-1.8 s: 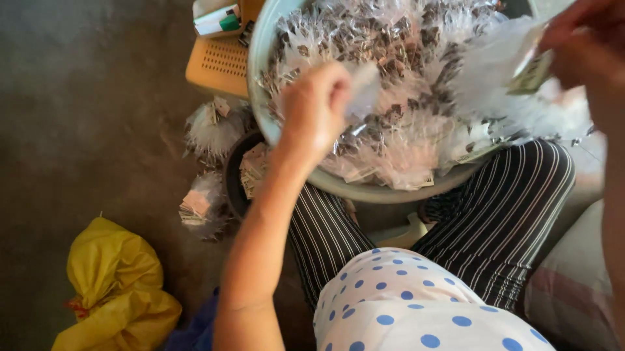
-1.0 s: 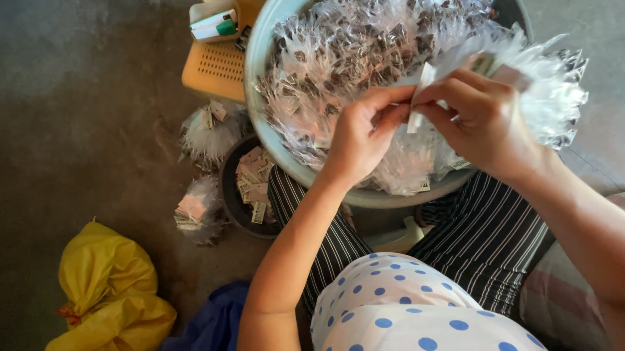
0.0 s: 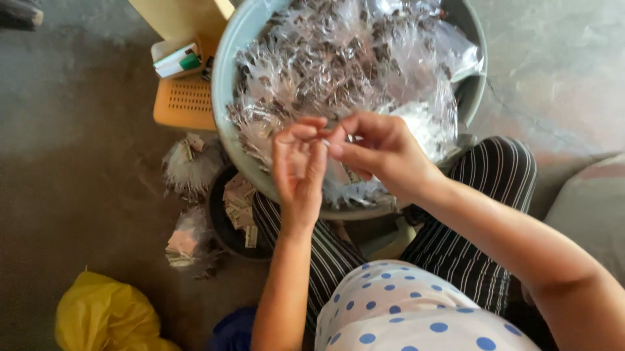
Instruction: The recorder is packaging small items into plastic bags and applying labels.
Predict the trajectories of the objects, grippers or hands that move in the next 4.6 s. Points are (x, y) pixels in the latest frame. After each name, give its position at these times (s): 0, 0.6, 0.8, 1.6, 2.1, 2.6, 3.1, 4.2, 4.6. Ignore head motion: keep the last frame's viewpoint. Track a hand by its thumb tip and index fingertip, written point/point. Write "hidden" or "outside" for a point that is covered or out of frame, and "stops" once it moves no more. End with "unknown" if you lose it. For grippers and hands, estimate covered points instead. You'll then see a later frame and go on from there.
large bundle of labeled plastic packets: (391, 151) (433, 166) (449, 123) (416, 130) (454, 113) (442, 114) (394, 191) (357, 166) (355, 162)
left hand: (326, 142)/(319, 126) (300, 129)/(304, 127) (311, 141)/(313, 140) (252, 91)/(238, 72) (355, 128)/(358, 111) (341, 133)/(347, 124) (340, 164)/(330, 153) (333, 121)/(346, 111) (349, 136)/(351, 129)
right hand: (333, 152)/(338, 146) (492, 125)/(500, 130) (506, 96)/(508, 100) (435, 89)/(441, 81) (375, 116)/(374, 114) (358, 131)/(357, 133) (337, 167)/(344, 158) (357, 114)/(361, 126) (362, 96)/(369, 83)

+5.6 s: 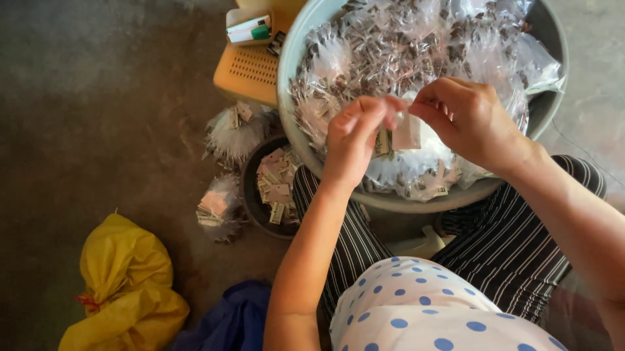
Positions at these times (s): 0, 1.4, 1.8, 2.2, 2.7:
large bundle of labeled plastic packets: (410, 151) (388, 150) (381, 152) (379, 145) (381, 144)
left hand: (389, 113)/(390, 116) (405, 125)/(404, 112) (409, 125)/(406, 115) (408, 122)/(406, 114) (409, 125)/(402, 121)
right hand: (420, 109)/(420, 105) (419, 110)/(416, 107) (425, 114)/(420, 111) (434, 118)/(429, 106) (434, 119)/(420, 110)

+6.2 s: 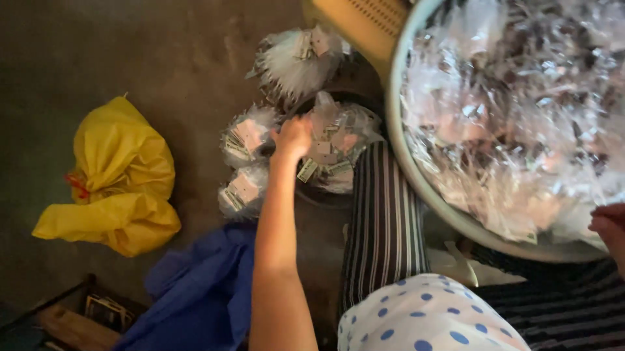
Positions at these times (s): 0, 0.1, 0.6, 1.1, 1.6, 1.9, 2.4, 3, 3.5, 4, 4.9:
thin clear plastic tie strip: hidden hidden (384, 137) (472, 236) (520, 205) (550, 219) (607, 245) outside hidden hidden hidden
small bundle of labeled plastic packets: hidden hidden hidden hidden hidden hidden hidden hidden (594, 206) (579, 201) (609, 211)
left hand: (308, 128)/(309, 129) (313, 121)/(313, 126) (374, 136)/(381, 133) (454, 254)/(453, 263) (505, 183)/(501, 184) outside (607, 253)/(588, 264) (496, 224)/(489, 221) (610, 187)/(609, 172) (548, 189)/(554, 185) (597, 205)/(623, 202)
right hand: (597, 224)/(597, 213) (601, 227)/(601, 216) (539, 214)/(565, 174) (497, 226)/(490, 223) (574, 251)/(560, 242) outside (614, 260)/(622, 253) outside (621, 191)/outside outside (593, 208)/(599, 208)

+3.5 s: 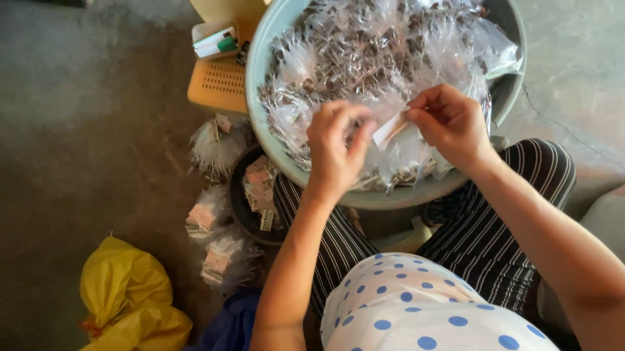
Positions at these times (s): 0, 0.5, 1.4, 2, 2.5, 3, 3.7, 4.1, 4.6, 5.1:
thin clear plastic tie strip: hidden hidden hidden (376, 147) (446, 172) (503, 166) (528, 161) (541, 159) hidden hidden
small bundle of labeled plastic packets: (393, 137) (386, 138) (395, 136) (388, 153) (433, 175) (477, 159) (472, 152) (480, 156) (445, 160) (459, 154)
left hand: (376, 122)/(370, 113) (368, 140)/(367, 136) (383, 137)/(390, 128) (367, 145)/(369, 145) (404, 147)/(409, 133) (475, 167)/(480, 161) (405, 125)/(405, 130) (362, 101)/(365, 104) (410, 154)/(415, 134) (424, 164)/(435, 143)
right hand: (411, 115)/(417, 109) (406, 112)/(411, 109) (392, 138)/(392, 137) (404, 145)/(406, 150) (501, 210)/(494, 205) (552, 129)/(554, 113) (522, 158)/(526, 150) (571, 150)/(580, 138) (440, 146)/(439, 141) (445, 156)/(444, 151)

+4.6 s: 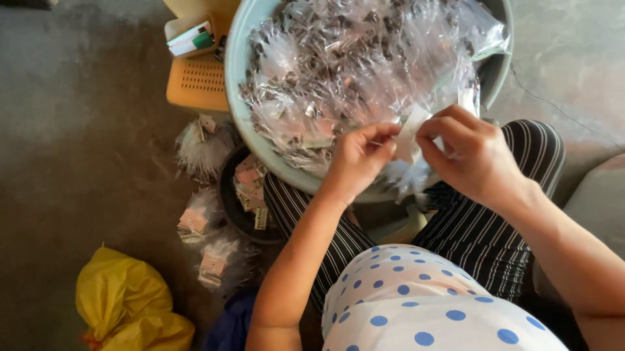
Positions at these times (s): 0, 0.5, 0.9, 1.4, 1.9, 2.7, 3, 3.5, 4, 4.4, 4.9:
thin clear plastic tie strip: hidden hidden hidden (507, 180) (581, 116) hidden hidden hidden (567, 105) hidden hidden
small bundle of labeled plastic packets: (435, 156) (448, 148) (451, 151) (462, 178) (489, 145) (505, 123) (494, 126) (461, 141) (485, 131) (470, 124) (431, 123)
left hand: (399, 151)/(403, 129) (413, 161)/(424, 138) (419, 164)/(420, 160) (492, 137)/(499, 136) (382, 103)/(385, 104) (430, 146)/(440, 123) (430, 138)/(441, 125) (453, 122)/(458, 119) (378, 142)/(380, 141) (361, 118)/(359, 122) (358, 106)/(364, 105)
right hand: (428, 142)/(427, 136) (434, 150)/(432, 146) (447, 181)/(445, 162) (531, 156)/(531, 143) outside (448, 137)/(448, 130) (451, 137)/(445, 125) (474, 130)/(473, 111) (620, 77)/(610, 81) (549, 77)/(558, 63) (401, 92)/(401, 84)

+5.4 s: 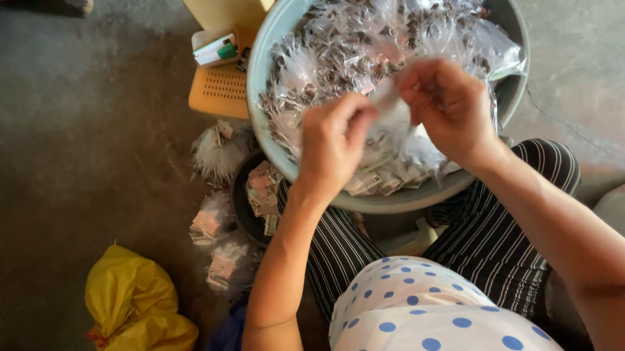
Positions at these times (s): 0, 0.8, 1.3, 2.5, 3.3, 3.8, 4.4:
small bundle of labeled plastic packets: (415, 141) (406, 143) (399, 144) (425, 145) (458, 120) (473, 114) (460, 129)
left hand: (379, 115)/(374, 112) (365, 124)/(366, 108) (366, 121)/(369, 112) (374, 130)/(377, 119) (386, 120)/(386, 101) (382, 114)/(390, 108) (377, 122)/(386, 110)
right hand: (405, 91)/(406, 86) (378, 116)/(377, 115) (370, 112)/(373, 109) (383, 123)/(381, 116) (397, 104)/(398, 106) (407, 105)/(393, 109) (392, 111)/(391, 110)

